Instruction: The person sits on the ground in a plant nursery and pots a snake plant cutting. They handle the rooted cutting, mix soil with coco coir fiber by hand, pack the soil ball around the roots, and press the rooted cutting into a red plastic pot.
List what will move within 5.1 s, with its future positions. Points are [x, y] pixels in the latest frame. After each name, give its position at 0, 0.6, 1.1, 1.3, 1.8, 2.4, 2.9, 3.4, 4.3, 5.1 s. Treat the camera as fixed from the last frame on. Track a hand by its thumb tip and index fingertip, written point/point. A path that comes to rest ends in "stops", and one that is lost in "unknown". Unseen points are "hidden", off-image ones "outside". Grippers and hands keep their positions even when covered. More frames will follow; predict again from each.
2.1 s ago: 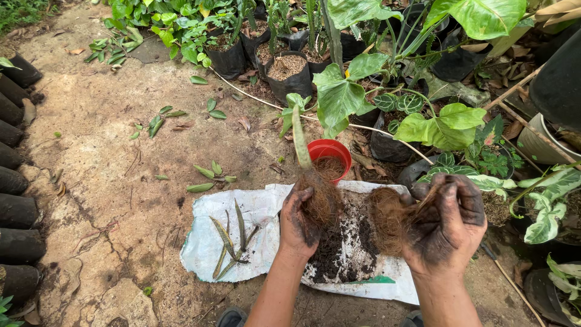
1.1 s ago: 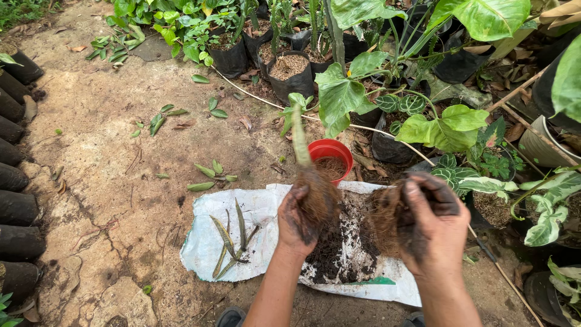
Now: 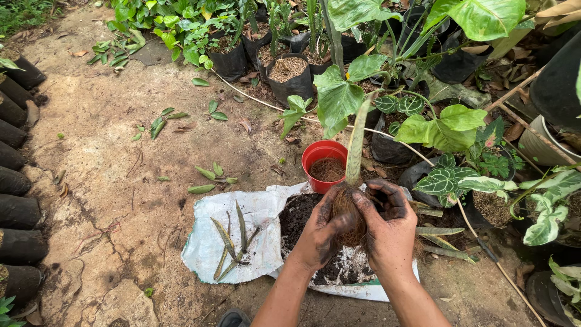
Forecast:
snake plant cutting with coir-wrapped root ball: [350, 202] [315, 189] [318, 190] [317, 189] [330, 190] [332, 184] [367, 191] [353, 201] [329, 178] [318, 181]
left hand: [348, 218]/[348, 182] [311, 187]/[311, 172] [307, 187]/[323, 176] [304, 185]/[321, 176] [328, 192]/[330, 175] [332, 194]/[332, 174] [306, 191]/[315, 164] [336, 194]/[333, 177] [311, 185]/[316, 165] [330, 189]/[313, 167]
right hand: [359, 199]/[370, 187] [334, 213]/[334, 191] [331, 229]/[330, 207] [332, 226]/[331, 206] [353, 207]/[351, 178] [349, 211]/[350, 185] [384, 191]/[365, 177] [372, 201]/[353, 191] [340, 209]/[351, 185] [347, 212]/[351, 196]

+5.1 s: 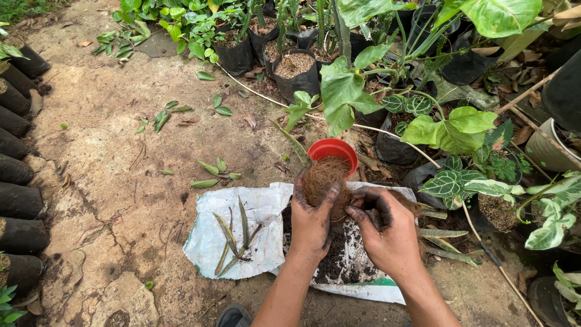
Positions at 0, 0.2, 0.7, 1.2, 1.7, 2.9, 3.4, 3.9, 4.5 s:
snake plant cutting with coir-wrapped root ball: [323, 180] [324, 181] [349, 191] [352, 192] [353, 199] [378, 211] [395, 190] [368, 197] [364, 197]
left hand: [336, 188]/[318, 165] [347, 192]/[321, 166] [366, 218]/[341, 179] [338, 192]/[349, 175] [335, 194]/[337, 175] [367, 191]/[351, 171] [383, 186]/[375, 180] [365, 221]/[354, 196] [365, 229]/[352, 206]
right hand: [352, 211]/[356, 196] [380, 194]/[381, 184] [402, 222]/[379, 164] [359, 201]/[368, 166] [374, 196]/[358, 183] [378, 220]/[371, 206] [410, 198]/[403, 191] [375, 199]/[370, 196] [355, 205]/[362, 196]

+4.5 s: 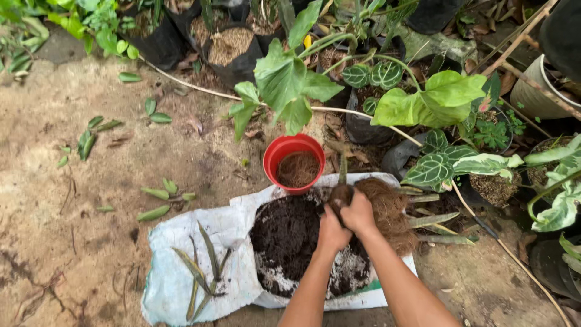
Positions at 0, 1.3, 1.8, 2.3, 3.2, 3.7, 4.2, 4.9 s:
left hand: [350, 221]/[331, 198] [338, 216]/[320, 196] [340, 208]/[343, 209] [329, 196]/[340, 190] [298, 205]/[296, 208] [258, 193]/[264, 186] [240, 186]/[255, 197] [260, 195]/[259, 189]
right hand: [335, 198]/[341, 185] [337, 206]/[338, 193] [348, 212]/[353, 202] [348, 204]/[355, 200] [329, 210]/[328, 201] [345, 172]/[341, 158] [358, 167]/[358, 154] [341, 177]/[342, 169]

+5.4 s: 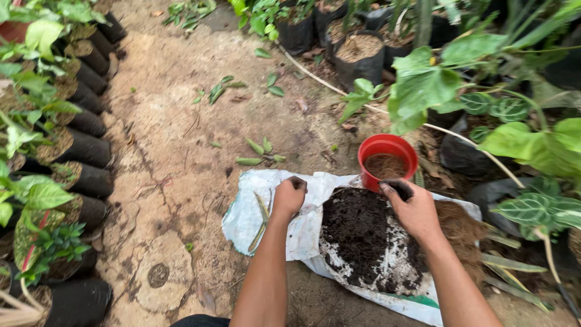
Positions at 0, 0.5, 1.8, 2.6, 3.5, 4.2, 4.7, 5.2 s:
bare snake plant leaf cutting: [283, 201] [283, 199] [416, 174] [403, 208] [401, 207] [411, 198] [401, 186] [380, 203]
left hand: [308, 178]/[308, 182] [290, 214]/[280, 207] [392, 202]/[391, 196] [382, 233]/[380, 235] [378, 224]/[380, 226] [379, 220]/[384, 226] [374, 217]/[376, 215] [368, 228]/[371, 231]
right hand: [385, 188]/[385, 184] [381, 197]/[380, 194] [403, 187]/[407, 185] [419, 182]/[416, 179] [422, 185]/[417, 178] [418, 185]/[422, 180] [377, 202]/[375, 192] [368, 217]/[363, 211]

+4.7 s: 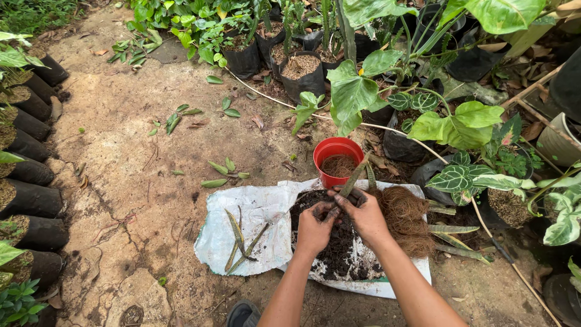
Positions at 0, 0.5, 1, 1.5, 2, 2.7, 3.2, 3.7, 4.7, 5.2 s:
bare snake plant leaf cutting: [353, 179] [340, 199] [351, 210] [338, 204] [348, 193] [348, 193] [348, 192] [347, 192] [361, 187] [368, 189]
left hand: [338, 212]/[339, 210] [336, 224]/[339, 227] [347, 245]/[339, 207] [336, 251]/[337, 223] [320, 233]/[325, 220] [307, 198]/[303, 216] [329, 234]/[318, 224] [316, 233]/[317, 214] [336, 217]/[322, 198] [353, 226]/[350, 203]
right hand: [338, 198]/[335, 190] [333, 214]/[328, 209] [349, 222]/[345, 216] [345, 216]/[344, 209] [348, 210]/[347, 207] [349, 211]/[348, 208] [350, 210]/[348, 206] [348, 210]/[347, 207] [359, 204]/[358, 201] [365, 208]/[364, 203]

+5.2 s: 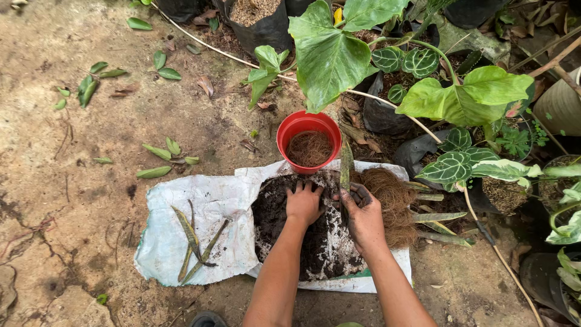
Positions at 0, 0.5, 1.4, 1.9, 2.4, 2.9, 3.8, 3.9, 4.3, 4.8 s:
bare snake plant leaf cutting: [345, 170] [342, 168] [336, 166] [334, 165] [333, 167] [332, 166] [324, 170] stops
left hand: [328, 208]/[325, 181] [313, 227]/[311, 204] [297, 206]/[283, 207] [305, 222]/[297, 206] [304, 230]/[306, 202] [296, 200]/[287, 180] [296, 221]/[281, 195] [288, 226]/[279, 194] [301, 198]/[288, 188] [295, 223]/[277, 200]
right hand: [341, 193]/[340, 186] [340, 189]/[339, 184] [333, 187]/[331, 182] [332, 186]/[329, 181] [332, 187]/[329, 183] [331, 186]/[328, 183] [323, 192]/[321, 189] stops

